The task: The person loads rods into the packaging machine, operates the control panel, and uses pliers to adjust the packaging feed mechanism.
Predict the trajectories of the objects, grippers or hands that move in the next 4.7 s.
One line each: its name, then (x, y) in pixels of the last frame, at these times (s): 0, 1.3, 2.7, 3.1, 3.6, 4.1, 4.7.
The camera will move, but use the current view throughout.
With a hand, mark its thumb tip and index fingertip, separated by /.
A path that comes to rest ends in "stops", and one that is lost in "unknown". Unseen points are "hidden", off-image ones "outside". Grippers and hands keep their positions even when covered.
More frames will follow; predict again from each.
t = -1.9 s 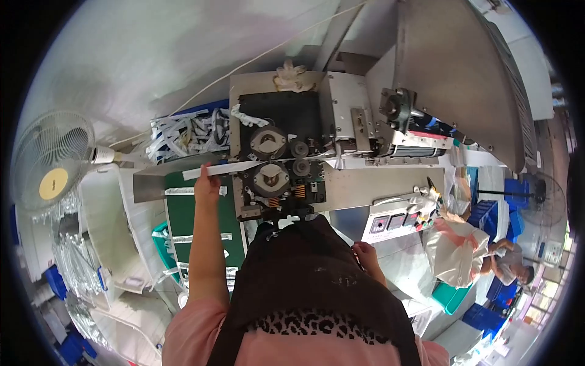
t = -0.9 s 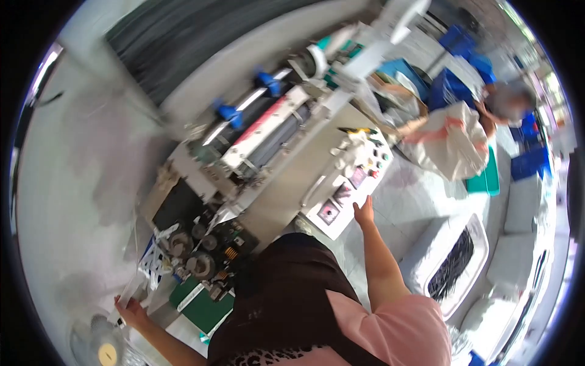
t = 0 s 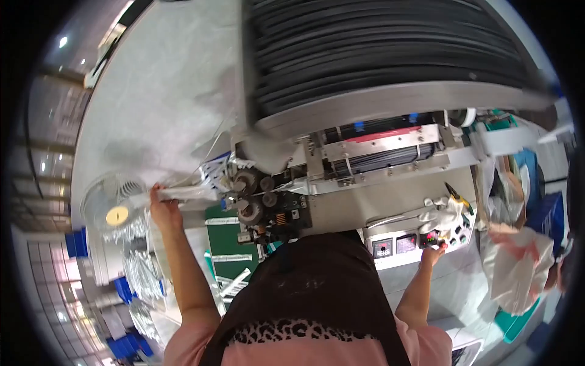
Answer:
white paper wrapper strip: (181, 192) (164, 192) hidden hidden hidden hidden hidden
chrome handwheel: (231, 170) (231, 170) (237, 165) (230, 169) (237, 169) (244, 170) (238, 167)
left hand: (152, 188)/(158, 184) (158, 203)/(159, 203) (232, 154)/(232, 158) (228, 162)/(235, 166) (234, 169)/(242, 168) (246, 173)/(253, 173) (235, 167)/(239, 168)
right hand: (429, 248)/(445, 244) (217, 220)/(219, 212) (192, 174)/(190, 168) (213, 154)/(221, 148) (226, 162)/(230, 155) (231, 159)/(233, 156) (225, 155)/(229, 156)

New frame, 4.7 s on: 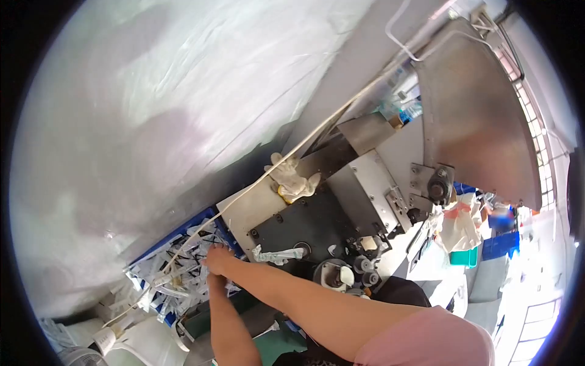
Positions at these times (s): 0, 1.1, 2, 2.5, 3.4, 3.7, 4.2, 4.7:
chrome handwheel: (222, 261) hidden hidden hidden (249, 275) (236, 263) (242, 266) hidden
left hand: (207, 262)/(213, 261) (544, 268)/(558, 263) (545, 192)/(548, 183) (545, 199)/(541, 180) (237, 277)/(226, 281) (222, 249)/(214, 260) (226, 260)/(220, 270) (199, 270)/(190, 268)
right hand: (211, 251)/(216, 250) (428, 252)/(424, 242) (431, 185)/(429, 188) (427, 187)/(425, 189) (438, 187)/(436, 189) (433, 182)/(431, 183) (432, 179)/(430, 180) (441, 215)/(439, 212)

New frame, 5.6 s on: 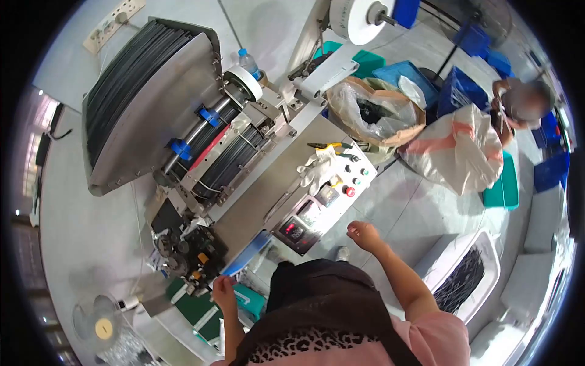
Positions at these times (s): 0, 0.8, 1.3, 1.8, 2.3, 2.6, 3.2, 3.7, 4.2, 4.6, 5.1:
yellow and green pliers: (330, 147) (328, 147) (331, 145) (294, 133) (287, 138) (287, 139) (313, 129) (301, 134) (302, 140) (304, 136) (306, 141)
left hand: (226, 279)/(226, 277) (299, 242)/(294, 240) (337, 178)/(331, 172) (298, 125)/(306, 132) (287, 131)/(295, 135) (287, 130)/(295, 134) (282, 142)/(285, 140) (272, 135)/(274, 135) (273, 136)/(275, 136) (272, 136)/(275, 135) (296, 160)/(300, 161)
right hand: (350, 234)/(351, 229) (341, 154)/(334, 144) (341, 145)/(342, 143) (306, 138)/(306, 137) (296, 141)/(294, 135) (297, 146)/(293, 136) (326, 136)/(322, 127) (312, 139)/(307, 138) (313, 146)/(308, 140) (315, 141)/(312, 135) (318, 147)/(315, 142)

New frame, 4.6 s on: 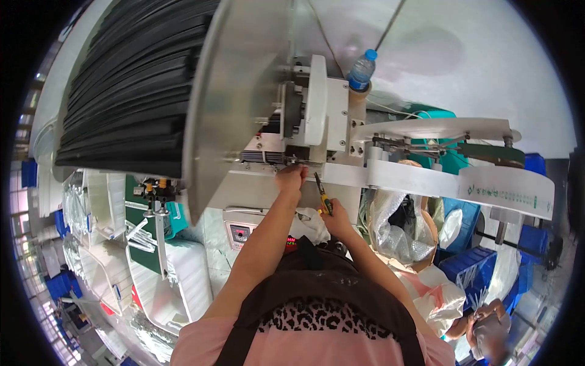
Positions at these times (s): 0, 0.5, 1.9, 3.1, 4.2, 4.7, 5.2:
yellow and green pliers: (323, 194) (320, 199) (309, 211) (283, 192) (291, 189) stops
left hand: (300, 164)/(303, 166) (290, 210)/(293, 212) (293, 242)/(291, 241) (235, 216)/(239, 212) (297, 197)/(296, 206) (303, 192)/(302, 200) (298, 198)/(300, 195)
right hand: (322, 213)/(329, 203) (319, 218)/(323, 210) (312, 225)/(314, 218) (270, 200)/(281, 200) (276, 200)/(288, 197) (279, 205)/(290, 205) (275, 202)/(294, 199)

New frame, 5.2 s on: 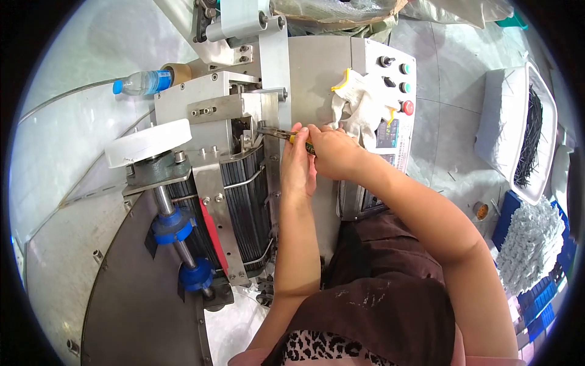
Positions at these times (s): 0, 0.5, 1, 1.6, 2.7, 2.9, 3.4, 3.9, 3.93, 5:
yellow and green pliers: (290, 137) (292, 134) (291, 135) (296, 65) (372, 127) (372, 120) (330, 84) (334, 93) stops
thin black rod: hidden hidden hidden (265, 94) (269, 65) (276, 64) (446, 136) (371, 211) (370, 213) (339, 230)
left hand: (302, 129)/(304, 124) (299, 125)/(308, 123) (290, 116)/(316, 122) (308, 52)/(316, 63) (271, 68)/(265, 72) (278, 65)/(273, 65) (437, 143)/(439, 131) (373, 223)/(365, 220) (370, 226)/(363, 223) (344, 240)/(337, 237)
right hand: (314, 162)/(311, 132) (319, 157)/(315, 137) (317, 152)/(315, 136) (326, 92)/(321, 77) (393, 148)/(383, 128) (390, 138)/(382, 119) (345, 106)/(346, 77) (297, 139)/(269, 128) (297, 139)/(269, 128) (301, 137)/(264, 124)

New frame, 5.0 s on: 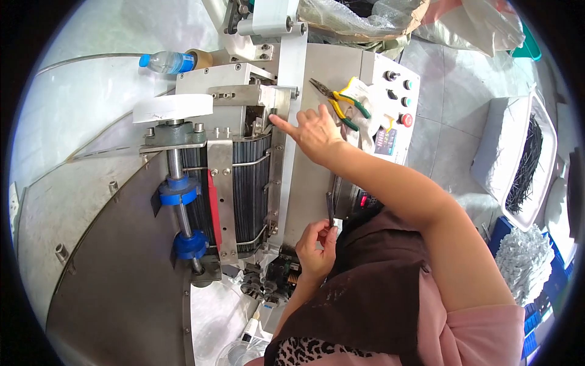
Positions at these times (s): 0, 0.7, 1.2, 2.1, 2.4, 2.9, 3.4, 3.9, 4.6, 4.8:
thin black rod: (331, 218) (329, 215) (338, 211) (340, 211) (331, 220) (334, 227) (321, 231) (348, 175) (313, 206) (300, 232)
thin black rod: hidden (275, 97) (287, 85) (342, 105) (340, 102) (303, 83) (314, 91) (340, 181) (311, 205) (297, 230)
thin black rod: hidden hidden hidden hidden hidden hidden (293, 81) (325, 186) (301, 211) (294, 244)
left hand: (334, 228)/(329, 224) (333, 225)/(328, 220) (342, 219)/(336, 215) (342, 220)/(336, 217) (337, 230)/(331, 228) (338, 236)/(333, 234) (328, 239)/(322, 237) (333, 205)/(347, 190) (342, 240)/(350, 237) (332, 257)/(337, 254)
right hand: (307, 132)/(276, 115) (283, 95)/(288, 92) (307, 47)/(306, 53) (304, 116)/(277, 116) (303, 114)/(277, 113) (285, 82)/(290, 80) (320, 34)/(323, 41) (321, 182)/(327, 180) (313, 195)/(310, 187) (316, 99)/(315, 80)

